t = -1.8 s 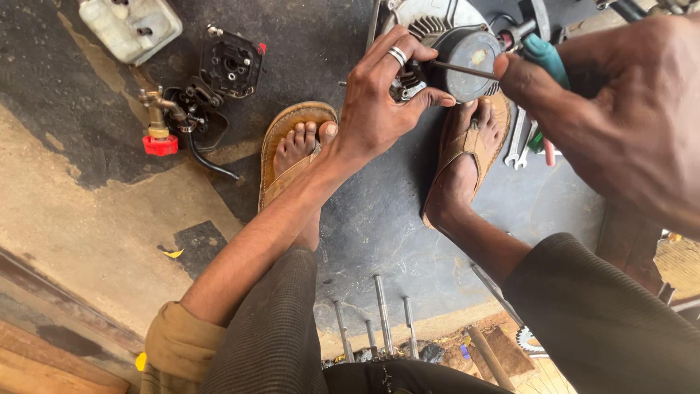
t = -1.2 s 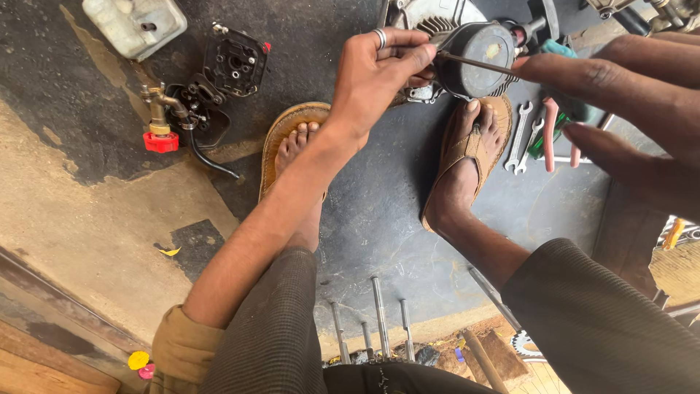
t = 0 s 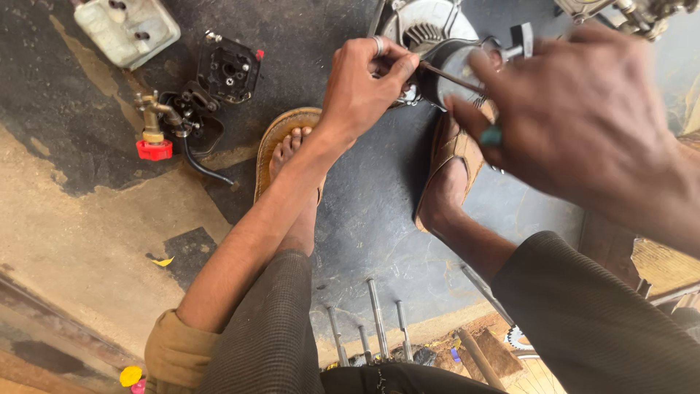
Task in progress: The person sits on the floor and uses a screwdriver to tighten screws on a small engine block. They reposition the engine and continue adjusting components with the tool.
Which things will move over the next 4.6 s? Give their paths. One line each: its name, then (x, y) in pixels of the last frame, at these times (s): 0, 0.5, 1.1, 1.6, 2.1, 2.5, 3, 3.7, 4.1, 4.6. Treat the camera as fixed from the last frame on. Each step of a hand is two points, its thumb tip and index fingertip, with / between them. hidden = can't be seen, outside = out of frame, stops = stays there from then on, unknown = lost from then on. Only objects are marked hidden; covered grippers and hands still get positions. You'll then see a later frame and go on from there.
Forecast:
teal T-handle screwdriver: (468, 85) (450, 108) (469, 73) (493, 63) (465, 77) (437, 95) (423, 136) (400, 184) (407, 184) (446, 157)
small silver engine block: (440, 46) (435, 36) (430, 21) (434, 13) (426, 24) (430, 46) (419, 57) (428, 72) (424, 77) (411, 48)
left hand: (414, 54)/(413, 58) (419, 50)/(411, 60) (416, 48)/(410, 64) (418, 41)/(412, 59) (412, 42)/(408, 61) (409, 44)/(402, 65) (392, 78)/(391, 94) (390, 113)/(389, 116) (394, 116)/(392, 112) (392, 107)/(394, 109)
right hand: (464, 110)/(501, 83) (435, 123)/(438, 131) (485, 123)/(429, 93) (506, 124)/(463, 95) (462, 105)/(476, 90) (452, 124)/(513, 117) (432, 144)/(460, 195) (407, 196)/(409, 240) (423, 203)/(417, 196) (466, 207)/(462, 150)

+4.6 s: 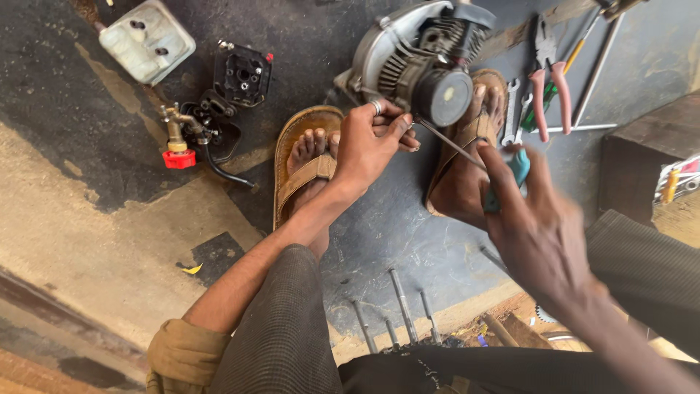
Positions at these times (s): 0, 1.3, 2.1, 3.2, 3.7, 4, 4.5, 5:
teal T-handle screwdriver: (467, 155) (436, 172) (426, 190) (437, 186) (432, 179) (432, 189) (427, 191) (422, 204)
small silver engine block: (421, 63) (424, 85) (438, 90) (423, 89) (419, 85) (426, 91) (428, 95) (431, 106)
left hand: (408, 117)/(409, 119) (405, 130)/(403, 130) (404, 144)/(407, 137) (408, 145)/(408, 137) (394, 146)/(392, 138) (393, 158)/(392, 146) (398, 159)/(396, 142) (395, 162)/(398, 142)
right hand: (491, 199)/(483, 146) (441, 190)/(453, 201) (439, 206)/(432, 217) (444, 227)/(447, 199) (460, 212)/(457, 178) (436, 214)/(451, 195) (432, 214)/(440, 200) (442, 206)/(425, 216)

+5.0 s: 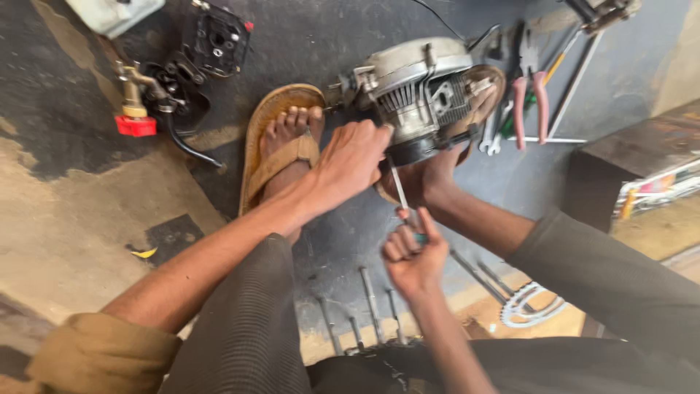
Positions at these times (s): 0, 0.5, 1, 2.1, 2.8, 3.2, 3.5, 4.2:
teal T-handle screwdriver: (402, 199) (412, 200) (407, 190) (405, 201) (398, 186) (404, 184) (411, 189) (410, 196)
small silver engine block: (418, 96) (414, 93) (413, 91) (410, 91) stops
left hand: (377, 153)/(382, 132) (370, 153)/(373, 141) (374, 153)/(373, 142) (376, 152)/(376, 144) (375, 147)/(377, 141) (376, 141)/(378, 140) (380, 139)/(379, 138) (381, 147)/(379, 141)
right hand: (423, 202)/(405, 211) (400, 232)/(440, 205) (407, 211)/(412, 194) (394, 240)/(421, 202) (402, 234)/(400, 194) (409, 206)/(412, 186) (415, 202)/(406, 201) (417, 218)/(446, 197)

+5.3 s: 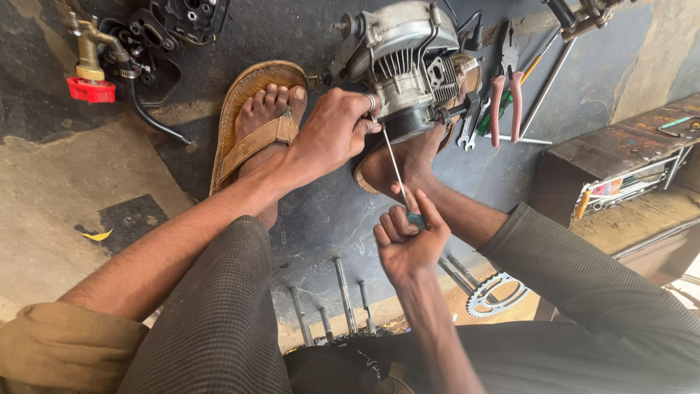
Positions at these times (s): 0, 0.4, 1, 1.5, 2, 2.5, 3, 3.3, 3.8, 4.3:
right hand: (421, 194)/(397, 191) (432, 194)/(427, 169) (393, 230)/(398, 212) (389, 213)/(407, 234) (429, 202)/(414, 180) (399, 242)/(394, 212) (383, 221)/(394, 235) (426, 195)/(416, 227) (405, 247)/(402, 212) (385, 225)/(398, 232)

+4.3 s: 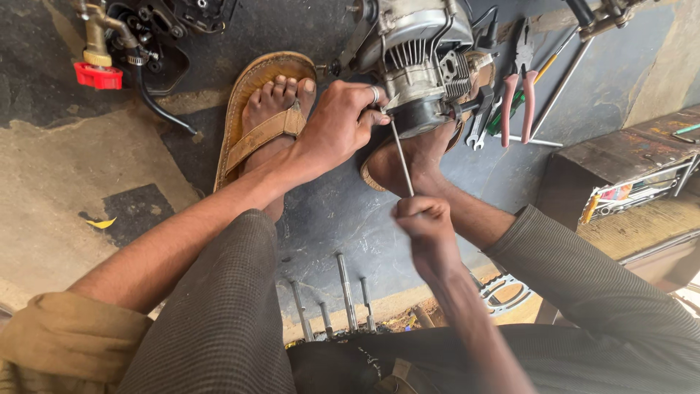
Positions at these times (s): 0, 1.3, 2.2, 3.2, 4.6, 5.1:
right hand: (393, 221)/(405, 228) (388, 199)/(392, 226) (403, 237)/(403, 204) (413, 212)/(417, 194) (441, 189)/(411, 186) (399, 228)/(422, 189)

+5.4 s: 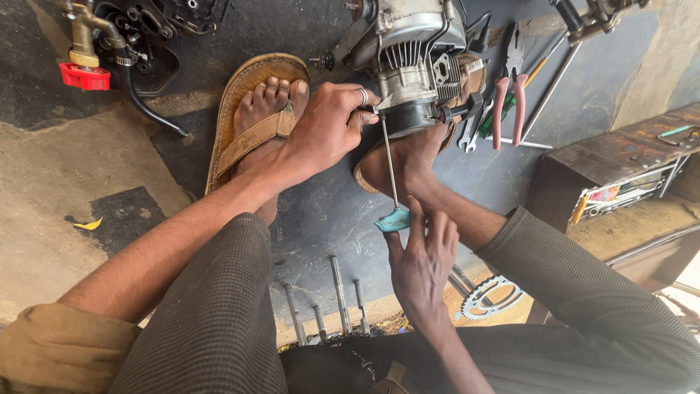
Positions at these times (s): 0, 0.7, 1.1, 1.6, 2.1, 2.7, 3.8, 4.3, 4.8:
right hand: (388, 226)/(409, 201) (393, 220)/(414, 190) (391, 218)/(409, 193) (390, 221)/(394, 196) (404, 204)/(390, 197) (411, 206)/(398, 191) (390, 216)/(391, 196) (388, 217)/(398, 200) (395, 214)/(396, 201)

